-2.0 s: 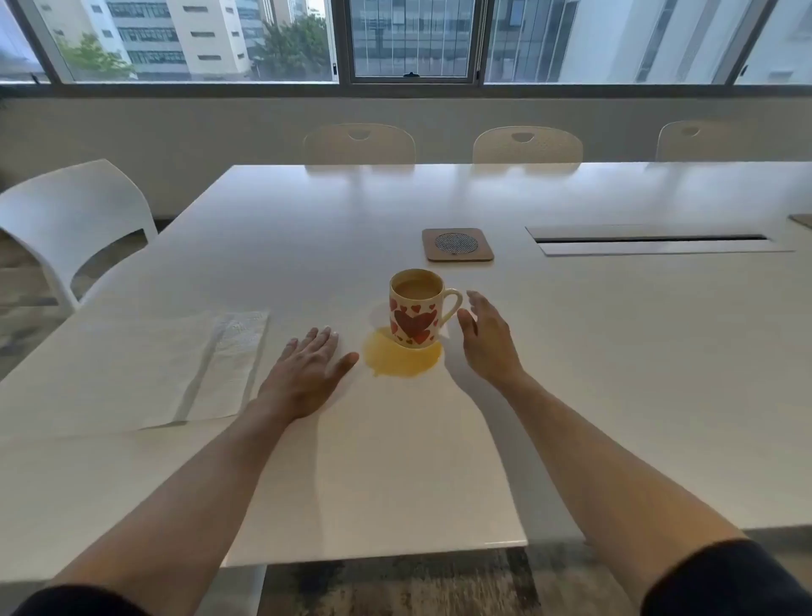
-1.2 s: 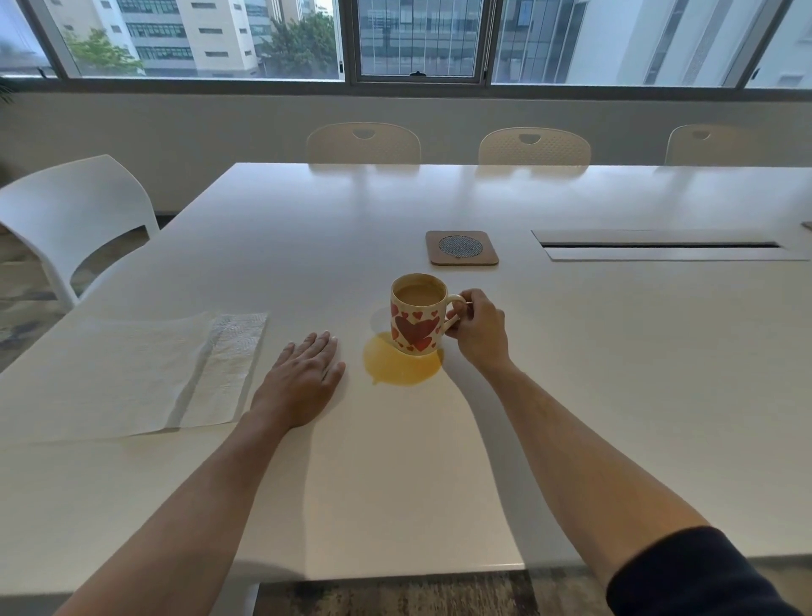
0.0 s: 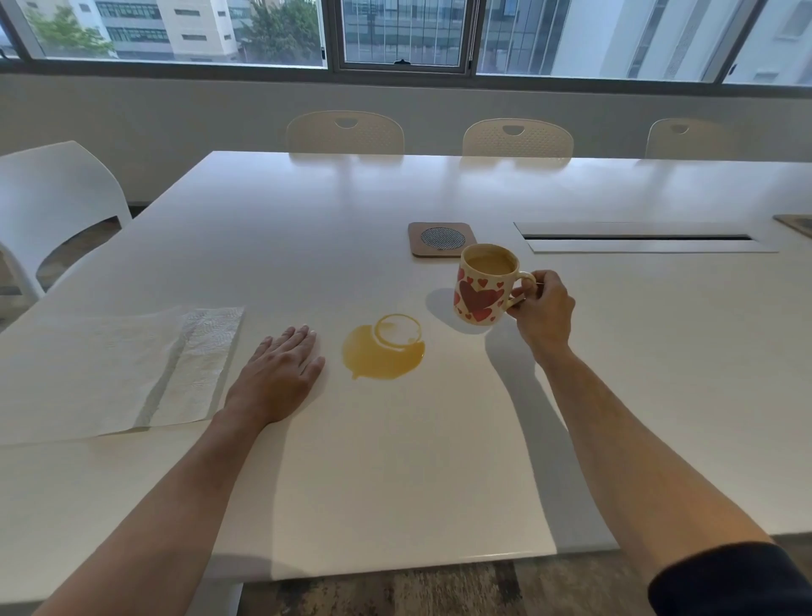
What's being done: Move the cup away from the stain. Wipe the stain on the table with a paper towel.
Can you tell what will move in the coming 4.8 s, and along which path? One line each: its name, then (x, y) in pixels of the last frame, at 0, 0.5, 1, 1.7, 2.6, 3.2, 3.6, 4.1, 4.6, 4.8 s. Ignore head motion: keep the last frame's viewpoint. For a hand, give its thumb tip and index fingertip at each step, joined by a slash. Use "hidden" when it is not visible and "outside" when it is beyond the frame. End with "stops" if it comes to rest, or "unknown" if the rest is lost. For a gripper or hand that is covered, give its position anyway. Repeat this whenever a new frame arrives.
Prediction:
mug with red hearts: (485, 285) (511, 290) stops
white paper towel: (194, 365) (194, 365) (194, 365) (194, 365) (197, 349) (240, 338) (287, 344) (348, 326) (358, 333) (362, 344)
left hand: (317, 356)/(310, 327) (317, 356)/(310, 327) (317, 355)/(310, 327) (316, 357)/(309, 330) (221, 383)/(205, 364) (214, 389)/(232, 360) (256, 368)/(271, 350) (287, 337)/(287, 329) (290, 338)/(294, 335) (292, 342)/(296, 334)
right hand: (517, 288)/(524, 284) (539, 302)/(550, 290) (536, 303)/(549, 291) (561, 264)/(570, 245) (262, 374)/(261, 352) (278, 379)/(267, 348) (309, 347)/(277, 329) (373, 330)/(361, 327) (370, 353)/(338, 340) (373, 364)/(339, 352)

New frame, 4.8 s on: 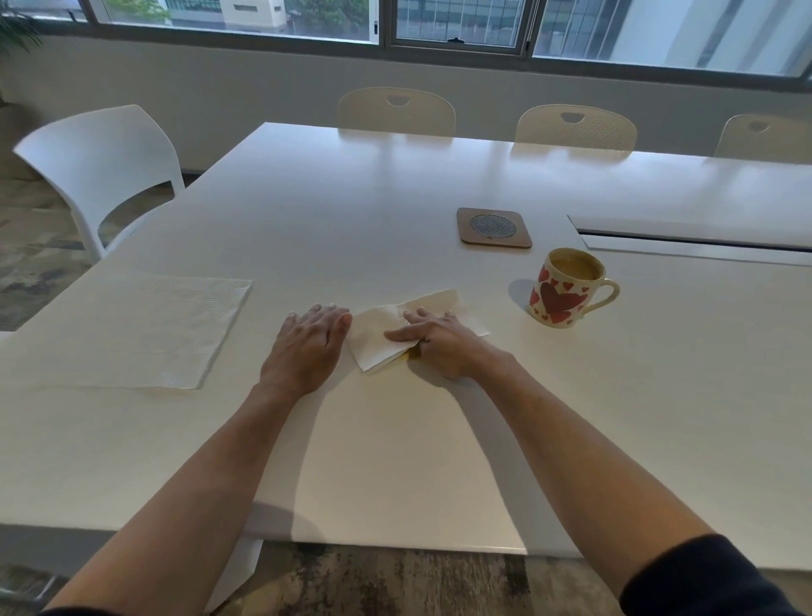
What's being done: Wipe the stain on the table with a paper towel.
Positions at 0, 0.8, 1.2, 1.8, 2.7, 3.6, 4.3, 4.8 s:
white paper towel: (409, 325) (438, 333) (440, 338) (415, 321) (454, 344) (398, 354) (492, 287) (457, 288)
left hand: (343, 317)/(344, 310) (351, 332)/(345, 309) (354, 326)/(344, 303) (355, 324)/(345, 301) (352, 326)/(342, 303) (353, 324)/(344, 301) stops
right hand: (419, 347)/(386, 332) (454, 313)/(455, 343) (466, 345)/(460, 331) (408, 327)/(397, 319) (465, 363)/(448, 347) (399, 375)/(383, 367) (498, 302)/(501, 284) (466, 304)/(460, 278)

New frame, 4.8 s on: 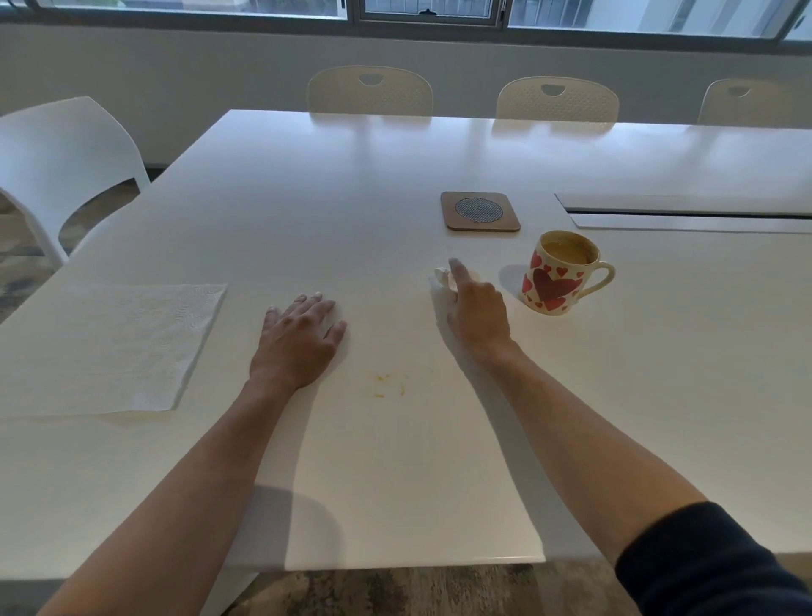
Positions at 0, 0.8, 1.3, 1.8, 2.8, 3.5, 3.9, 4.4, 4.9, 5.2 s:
white paper towel: (447, 279) (381, 301) (426, 284) (419, 309) (468, 337) (425, 344) (396, 377) (477, 353) (464, 292) (422, 290)
right hand: (457, 296)/(449, 269) (378, 322)/(371, 317) (419, 302)/(418, 280) (401, 330)/(399, 304) (464, 358)/(461, 330) (407, 376)/(399, 343) (396, 408)/(371, 378) (477, 376)/(463, 351) (462, 311)/(455, 309) (422, 317)/(403, 299)

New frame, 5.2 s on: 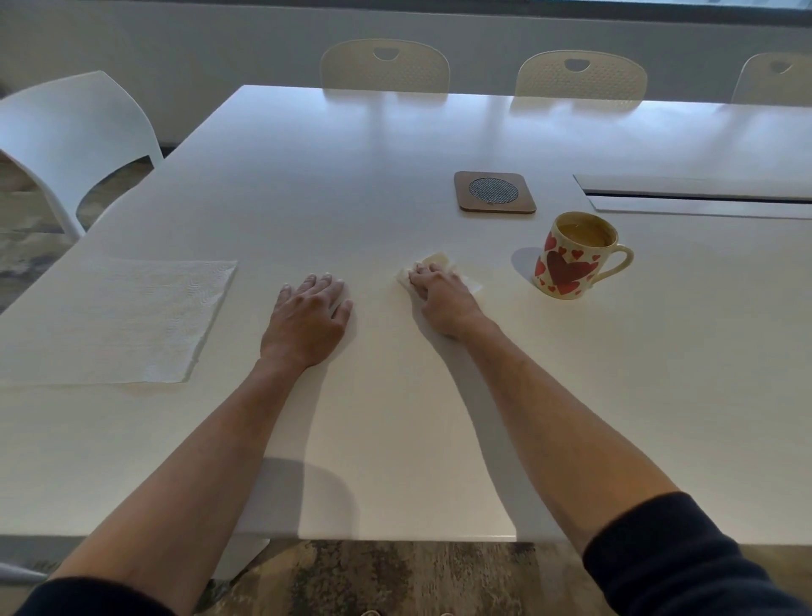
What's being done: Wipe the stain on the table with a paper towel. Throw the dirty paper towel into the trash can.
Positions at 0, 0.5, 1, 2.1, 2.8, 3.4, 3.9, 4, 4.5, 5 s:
white paper towel: (431, 271) (383, 314) (404, 357) (113, 563) outside outside outside outside (101, 602) (101, 602)
left hand: (344, 300)/(339, 281) (331, 298)/(339, 284) (344, 322)/(356, 308) (49, 597)/(65, 559) outside outside outside outside outside outside
right hand: (431, 298)/(413, 279) (408, 345)/(368, 321) (428, 384)/(390, 366) (104, 542)/(95, 518) outside outside outside (132, 610)/(133, 597) outside/(110, 615) outside

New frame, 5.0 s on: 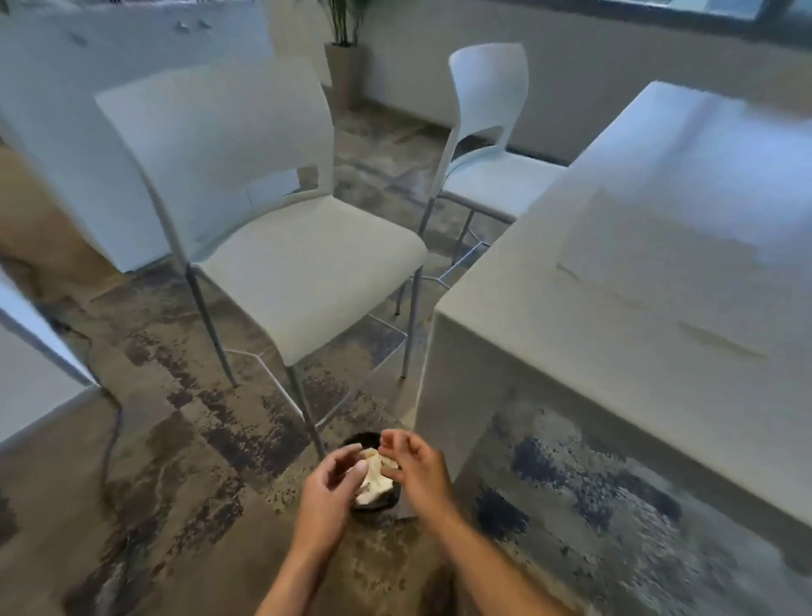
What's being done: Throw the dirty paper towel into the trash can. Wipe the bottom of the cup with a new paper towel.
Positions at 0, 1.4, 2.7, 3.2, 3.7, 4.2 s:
white paper towel: (666, 269) (666, 269) outside outside outside outside
left hand: (365, 468)/(366, 449) outside outside outside outside outside
right hand: (390, 432)/(378, 438) outside outside outside outside outside

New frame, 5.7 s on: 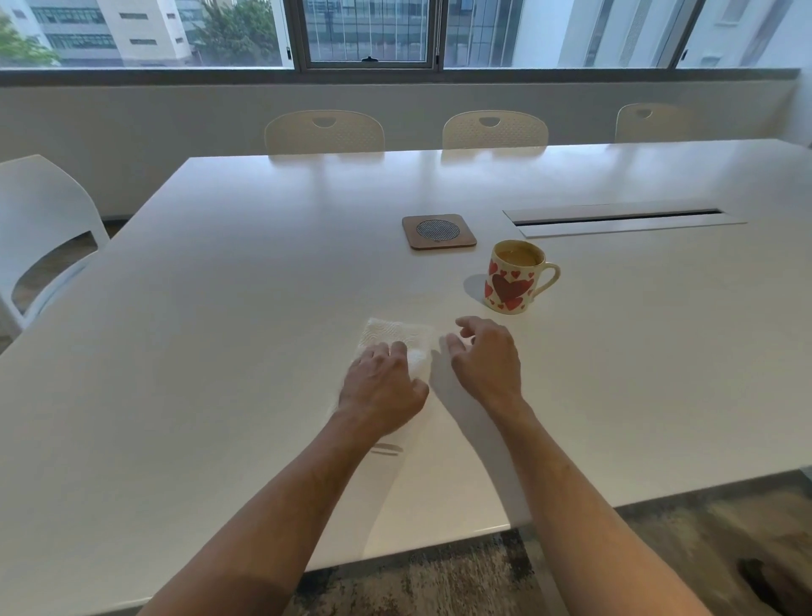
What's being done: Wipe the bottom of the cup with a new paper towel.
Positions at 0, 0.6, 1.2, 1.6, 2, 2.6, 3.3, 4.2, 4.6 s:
mug with red hearts: (513, 277) (513, 277) (512, 277) (514, 277) (512, 277) (486, 258) (471, 269) (482, 261) (476, 266)
white paper towel: (400, 349) (376, 351) (399, 333) (399, 334) (416, 329) (471, 332) (472, 328) (469, 331) (479, 328)
left hand: (419, 373)/(402, 359) (416, 356)/(407, 342) (392, 315)/(396, 324) (376, 304)/(387, 305) (387, 301)/(400, 302) (439, 302)/(451, 297) (431, 296)/(449, 293) (435, 291)/(461, 289) (447, 285)/(476, 281)
right hand: (455, 329)/(462, 316) (548, 299)/(556, 288) (552, 272)/(546, 272) (550, 272)/(547, 275) (551, 275)/(545, 278) (531, 258)/(525, 260) (519, 266)/(512, 268) (530, 264)/(523, 265) (522, 264)/(516, 265)

